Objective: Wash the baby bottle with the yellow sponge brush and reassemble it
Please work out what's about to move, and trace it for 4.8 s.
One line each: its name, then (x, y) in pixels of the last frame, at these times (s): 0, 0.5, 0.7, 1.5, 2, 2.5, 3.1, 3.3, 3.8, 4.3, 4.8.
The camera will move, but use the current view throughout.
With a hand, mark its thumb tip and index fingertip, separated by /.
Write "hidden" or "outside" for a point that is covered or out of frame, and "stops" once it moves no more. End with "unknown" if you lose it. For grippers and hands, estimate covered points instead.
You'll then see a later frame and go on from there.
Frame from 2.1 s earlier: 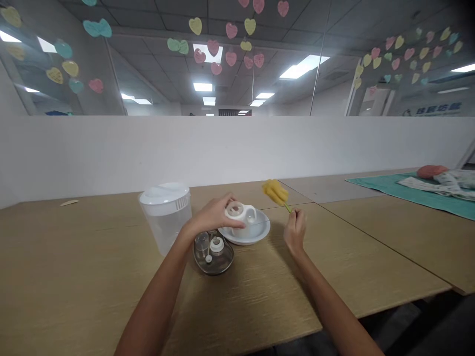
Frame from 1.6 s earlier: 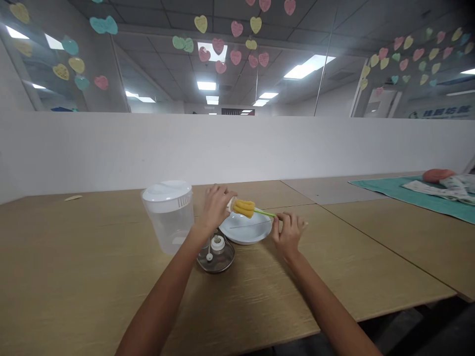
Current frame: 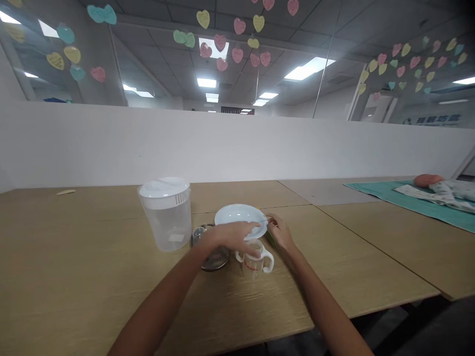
thin wire straw brush: (260, 222) (248, 224) (247, 224) (247, 222) (260, 214) (260, 213) (262, 211) (261, 211) (259, 210) (261, 214) (275, 212)
bottle straw with white weighted ball: (206, 246) (206, 246) (206, 246) (222, 213) (231, 210) (234, 209) (248, 211) (249, 211) (250, 209) (256, 213) (240, 207)
left hand: (257, 249)/(259, 226) (212, 233)/(212, 232) (211, 233)/(213, 231) (219, 208)/(225, 198) (229, 204)/(232, 197) (232, 205)/(235, 200) (243, 213)/(245, 211) (244, 215)/(246, 212) (244, 211)/(247, 210) (252, 214)/(256, 215) (236, 206)/(239, 205)
right hand: (270, 224)/(264, 217) (267, 221)/(265, 223) (267, 221)/(265, 222) (265, 220)/(264, 218) (285, 209)/(283, 211) (285, 208)/(285, 210) (283, 209)/(283, 209) (280, 209)/(280, 210) (271, 213)/(270, 213) (264, 216)/(263, 216) (293, 210)/(294, 211)

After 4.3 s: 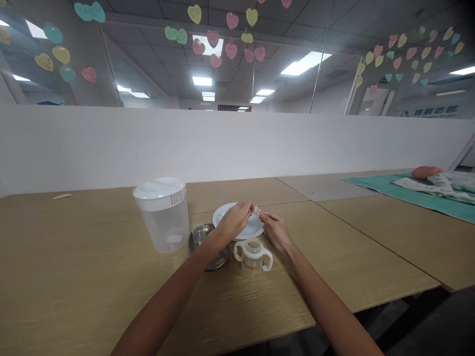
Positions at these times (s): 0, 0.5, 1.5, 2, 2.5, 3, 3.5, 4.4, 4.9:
thin wire straw brush: (259, 213) (273, 209) (260, 216) (257, 217) (254, 217) (250, 218) (243, 224) hidden hidden
bottle straw with white weighted ball: (253, 212) (237, 206) (243, 205) (259, 213) (262, 222) (250, 259) (250, 259) (250, 259) (252, 248)
white screw collar with nipple: (212, 242) (212, 242) (212, 242) (212, 242) (212, 242) (212, 242) (206, 235) (268, 218) (272, 216)
left hand: (250, 213)/(253, 213) (233, 205)/(236, 204) (243, 197)/(235, 198) (265, 211)/(253, 209) (264, 227)/(256, 219) (215, 230)/(218, 222) (215, 231)/(214, 226) (263, 229)/(264, 231) (262, 236)/(262, 242)
right hand: (261, 214)/(260, 214) (291, 207)/(292, 208) (274, 211)/(274, 214) (272, 212)/(272, 215) (272, 213)/(272, 215) (267, 215)/(266, 217) (267, 213)/(264, 218) (265, 224)/(267, 210) (266, 217)/(273, 210)

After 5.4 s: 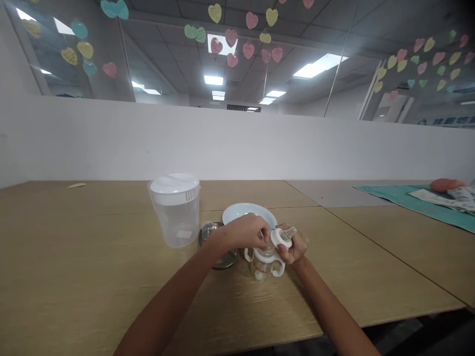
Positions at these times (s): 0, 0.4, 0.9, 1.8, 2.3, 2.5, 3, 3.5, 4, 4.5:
white screw collar with nipple: (282, 237) (278, 237) (274, 235) (269, 237) stops
left hand: (267, 249)/(266, 248) (268, 253)/(271, 235) (265, 263)/(267, 236) (268, 257)/(272, 221) (269, 258)/(273, 222) (269, 257)/(272, 223) (267, 256)/(274, 224) (265, 254)/(272, 222) (264, 253)/(269, 223) (267, 259)/(270, 226)
right hand: (277, 246)/(277, 236) (274, 242)/(274, 239) (278, 236)/(270, 236) (277, 236)/(268, 229) (277, 233)/(273, 225) (275, 234)/(271, 227) (274, 235)/(270, 231) (285, 221)/(275, 214) (278, 231)/(270, 224) (268, 249)/(263, 235)

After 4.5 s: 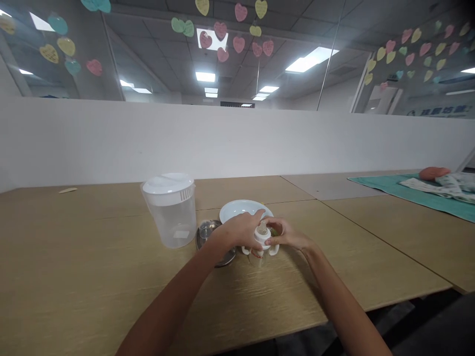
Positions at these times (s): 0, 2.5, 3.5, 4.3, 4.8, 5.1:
clear dome bottle cap: (207, 231) (267, 228) (261, 229) stops
left hand: (264, 253)/(267, 221) (262, 233)/(268, 233) (259, 233)/(268, 231) (258, 236)/(272, 223) (258, 236)/(268, 223) (256, 235)/(263, 224)
right hand: (265, 244)/(260, 231) (256, 237)/(258, 228) (252, 236)/(258, 231) stops

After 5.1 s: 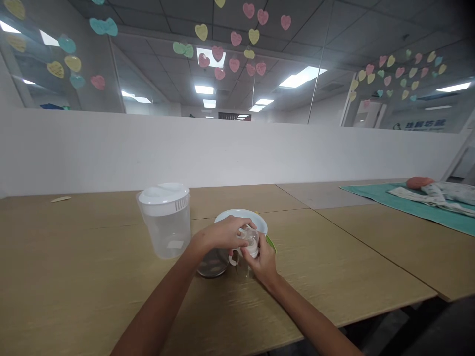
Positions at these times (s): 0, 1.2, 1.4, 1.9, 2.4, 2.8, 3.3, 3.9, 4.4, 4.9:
clear dome bottle cap: (249, 237) (248, 238) (248, 238) (246, 239) (247, 200) (241, 233) hidden hidden hidden hidden
left hand: (248, 244)/(255, 234) (247, 249)/(253, 240) (246, 250)/(254, 239) (243, 251)/(256, 236) (246, 211)/(251, 190) (234, 236)/(248, 225) (252, 245)/(266, 241) (252, 232)/(249, 233) (253, 237)/(256, 237) (249, 236)/(251, 236)
right hand: (244, 247)/(249, 235) (237, 254)/(249, 233) (238, 253)/(250, 233) (236, 254)/(251, 227) (242, 260)/(252, 234) (243, 257)/(251, 236) stops

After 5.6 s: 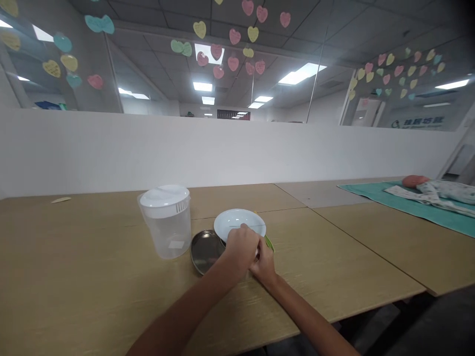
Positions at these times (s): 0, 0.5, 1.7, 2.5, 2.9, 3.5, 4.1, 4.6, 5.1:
clear baby bottle with white handles: (251, 265) hidden (240, 254) (251, 249) (248, 256) stops
white screw collar with nipple: hidden hidden (245, 245) (241, 209) (246, 205) (238, 209) (261, 238) (264, 241) (266, 225)

